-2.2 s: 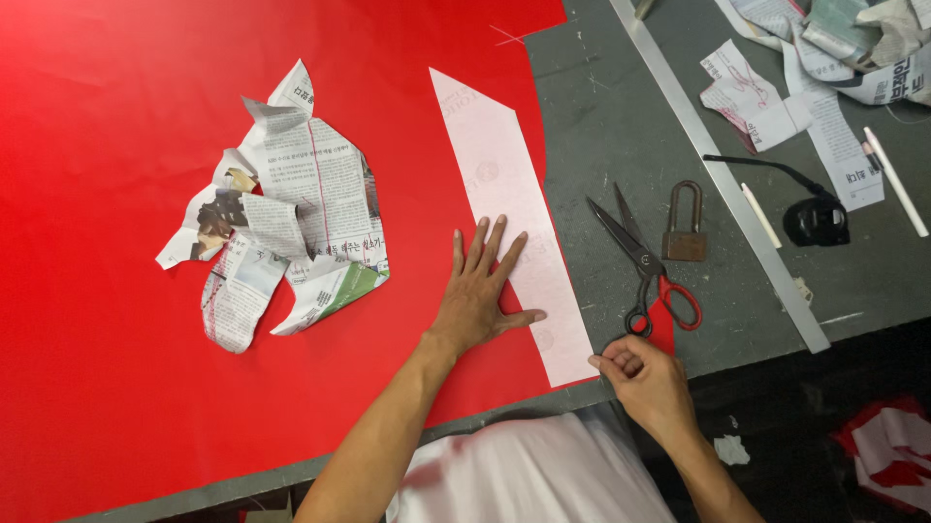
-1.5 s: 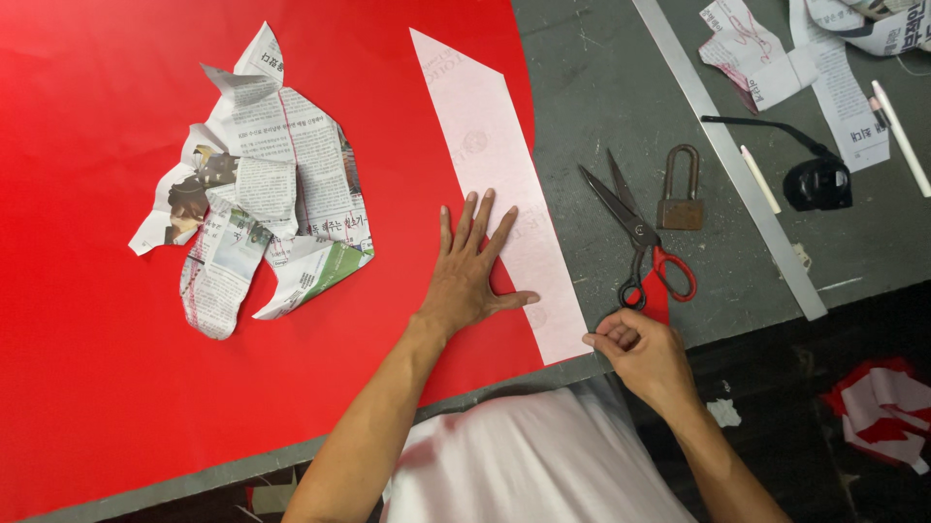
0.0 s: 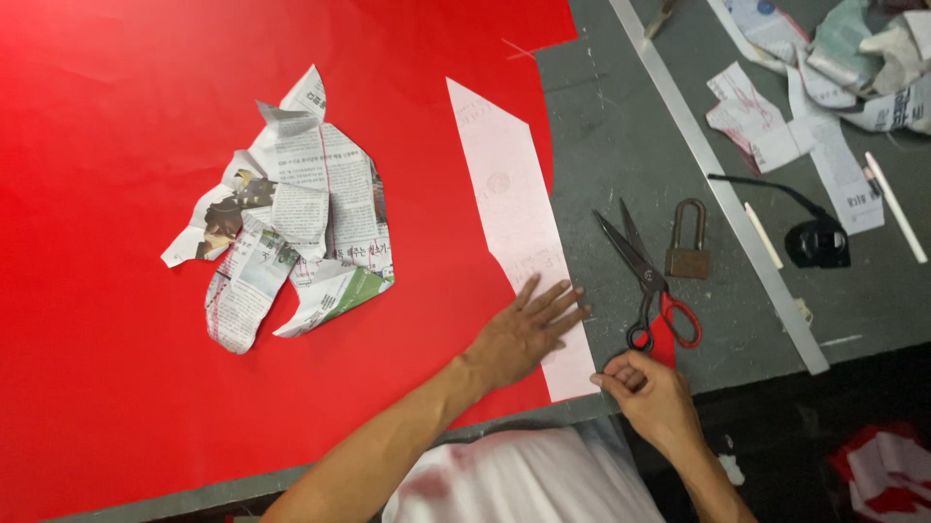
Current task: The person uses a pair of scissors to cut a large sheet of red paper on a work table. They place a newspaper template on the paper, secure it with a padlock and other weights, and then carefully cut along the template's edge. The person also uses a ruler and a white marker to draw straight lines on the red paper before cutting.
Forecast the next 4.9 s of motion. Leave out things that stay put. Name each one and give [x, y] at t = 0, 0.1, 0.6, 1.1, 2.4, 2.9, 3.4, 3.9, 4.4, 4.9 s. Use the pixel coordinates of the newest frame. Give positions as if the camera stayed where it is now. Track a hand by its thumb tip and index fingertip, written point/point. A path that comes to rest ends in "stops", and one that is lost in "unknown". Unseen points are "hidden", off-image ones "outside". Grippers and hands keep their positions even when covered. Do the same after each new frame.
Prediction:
pale pink paper template: [519, 237] [522, 239] [641, 279] [509, 243] [499, 230] [521, 230] stops
left hand: [565, 348]/[588, 307] [563, 353]/[586, 314] [599, 272]/[567, 263] [508, 238]/[465, 175] [517, 289]/[489, 221] [545, 315]/[514, 225] stops
right hand: [596, 377]/[610, 376] [599, 380]/[612, 379] [567, 385]/[597, 302] [575, 334]/[576, 313] [574, 341]/[584, 329] [589, 365]/[590, 329] stops

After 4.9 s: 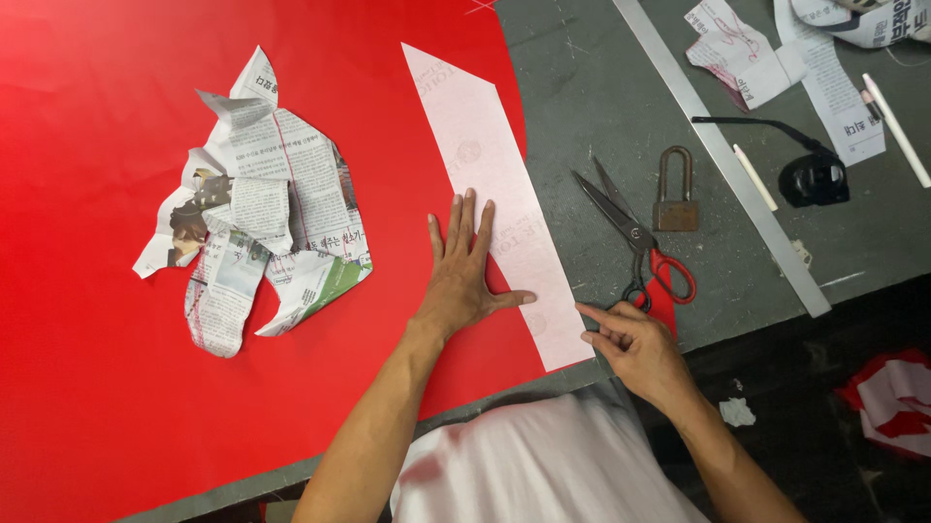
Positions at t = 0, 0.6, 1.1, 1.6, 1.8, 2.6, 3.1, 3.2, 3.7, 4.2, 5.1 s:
rusty padlock: [675, 205] [676, 205] [630, 233] [561, 325] stops
oblong metal weight: outside outside outside outside outside [436, 102] [444, 120] stops
round steel socket: outside outside outside outside outside outside outside outside [472, 179] stops
scissors with red and black handles: [637, 235] [637, 235] [637, 235] [637, 235] [637, 235] [637, 235] [637, 235] [637, 235] [637, 235] [655, 266] [660, 289]
small triangular red paper scrap: [660, 307] [660, 307] [660, 307] [660, 307] [660, 307] [660, 307] [660, 307] [660, 307] [660, 307] [660, 307] [738, 366]
left hand: [536, 305]/[486, 202] [536, 306]/[484, 205] [532, 313]/[477, 204] [522, 310]/[465, 200] [523, 293]/[466, 204] [527, 297]/[471, 217] [529, 293]/[472, 216] [529, 295]/[472, 217] [523, 313]/[483, 257] [684, 388]/[686, 359] [716, 407]/[717, 364]
right hand: [583, 342]/[577, 308] [673, 234]/[670, 192] [623, 270]/[618, 222] [578, 227]/[583, 183] outside [394, 97]/[405, 69] outside outside [498, 188]/[491, 142] [659, 320]/[659, 277] [705, 332]/[665, 274]

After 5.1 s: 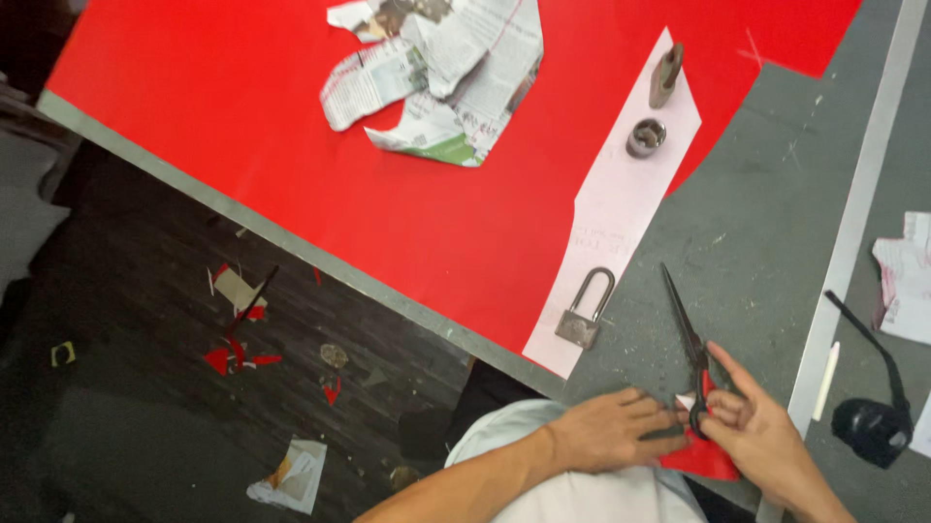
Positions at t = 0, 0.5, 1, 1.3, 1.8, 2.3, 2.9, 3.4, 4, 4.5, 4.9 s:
scissors with red and black handles: [697, 357] [684, 354] [689, 332] [776, 316] [643, 436] [655, 415] [634, 408] [633, 407] [630, 408] [626, 402] [622, 400]
small triangular red paper scrap: [701, 456] [663, 406] [623, 418] [539, 412] [451, 365] stops
left hand: [650, 465]/[686, 439] [646, 406]/[645, 398] [581, 439]/[580, 429] [495, 440]/[496, 433] [512, 384]/[545, 350] [520, 368]/[560, 348] [513, 366]/[555, 347] [511, 368]/[554, 347] [517, 369]/[559, 347] [516, 371]/[560, 345] [513, 357]/[555, 335]
right hand: [700, 415]/[714, 350] [692, 391]/[686, 354] [673, 397]/[660, 356] [739, 387]/[731, 343] [680, 509]/[657, 477] [682, 488]/[683, 461] [660, 480]/[658, 448] [665, 479]/[666, 451] [660, 479]/[656, 452] [656, 471]/[651, 443] [647, 469]/[644, 440]

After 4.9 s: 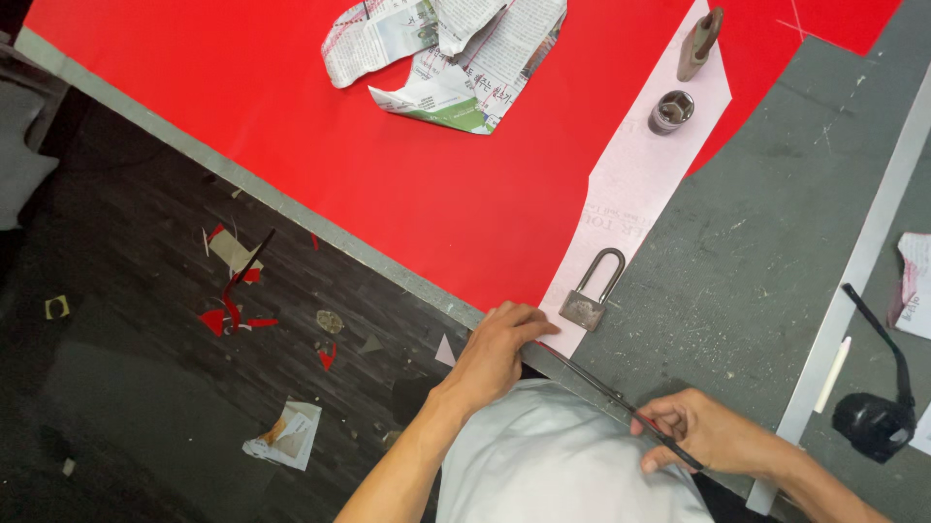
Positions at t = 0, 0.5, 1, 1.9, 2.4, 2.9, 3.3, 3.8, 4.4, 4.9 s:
scissors with red and black handles: [617, 400] [610, 396] [602, 392] [609, 425] [521, 448] [501, 424] [497, 425] [489, 423] [488, 424] [509, 394]
left hand: [509, 349]/[553, 330] [508, 347]/[551, 328] [507, 345]/[550, 329] [513, 342]/[554, 341] [509, 314]/[555, 309] [502, 322]/[562, 319] [497, 319]/[560, 321] [498, 314]/[557, 320] [495, 315]/[558, 321] [507, 325]/[576, 293]
right hand: [638, 471]/[635, 441] [633, 468]/[632, 441] [621, 461]/[620, 437] [622, 495]/[616, 479] [514, 502]/[510, 493] [459, 470]/[477, 459] [447, 467]/[468, 452] [439, 462]/[461, 447] [436, 464]/[458, 451] [451, 436]/[470, 426]

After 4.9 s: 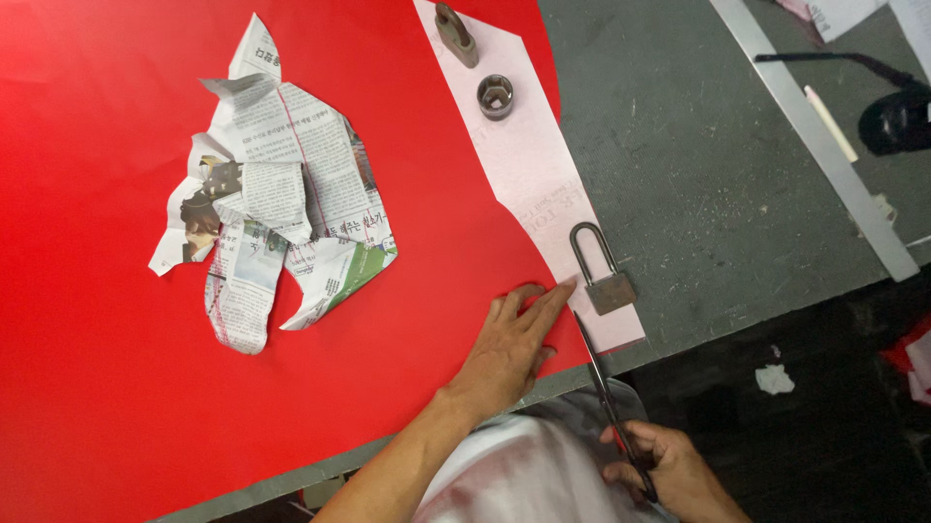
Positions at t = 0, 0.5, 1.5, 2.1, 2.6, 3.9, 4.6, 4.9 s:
scissors with red and black handles: [602, 388] [600, 364] [596, 340] [582, 302] [571, 281] [564, 281] [524, 259] [521, 258]
large red paper sheet: [262, 225] [262, 225] [262, 225] [262, 225] [262, 225] [227, 228] [222, 223] [223, 220]
left hand: [548, 355]/[569, 280] [542, 358]/[554, 275] [546, 355]/[535, 273] [543, 355]/[537, 279] [532, 351]/[564, 300] [438, 309]/[414, 268] [442, 311]/[419, 277] [442, 310]/[419, 278]
right hand: [602, 471]/[604, 444] [600, 449]/[600, 420] [595, 416]/[599, 391] [584, 369]/[591, 355] [575, 342]/[584, 333] [567, 352]/[572, 338] [513, 323]/[522, 313] [506, 317]/[520, 308]

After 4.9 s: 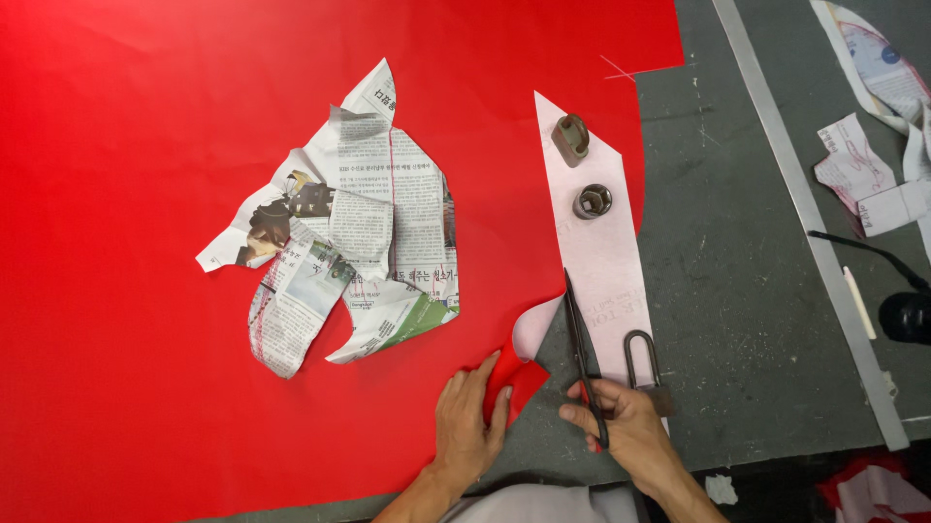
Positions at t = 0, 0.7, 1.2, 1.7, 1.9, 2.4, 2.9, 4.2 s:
scissors with red and black handles: [580, 353] [569, 294] [566, 255] [559, 219] [557, 215] [549, 179] [544, 164] [654, 321]
large red paper sheet: [313, 254] [310, 238] [300, 233] [296, 221] [292, 213] [281, 195] [272, 194] [359, 206]
left hand: [505, 390]/[491, 355] [502, 389]/[491, 364] [504, 391]/[490, 373] [503, 391]/[490, 374] [502, 390]/[491, 372] [500, 390]/[489, 372] [501, 394]/[490, 377] [618, 266]/[629, 222]
right hand: [562, 409]/[567, 400] [550, 354]/[558, 349] [545, 304]/[551, 307] [538, 264]/[545, 273] [537, 262]/[543, 264] [528, 224]/[539, 228] [522, 202]/[535, 210] [642, 373]/[649, 367]

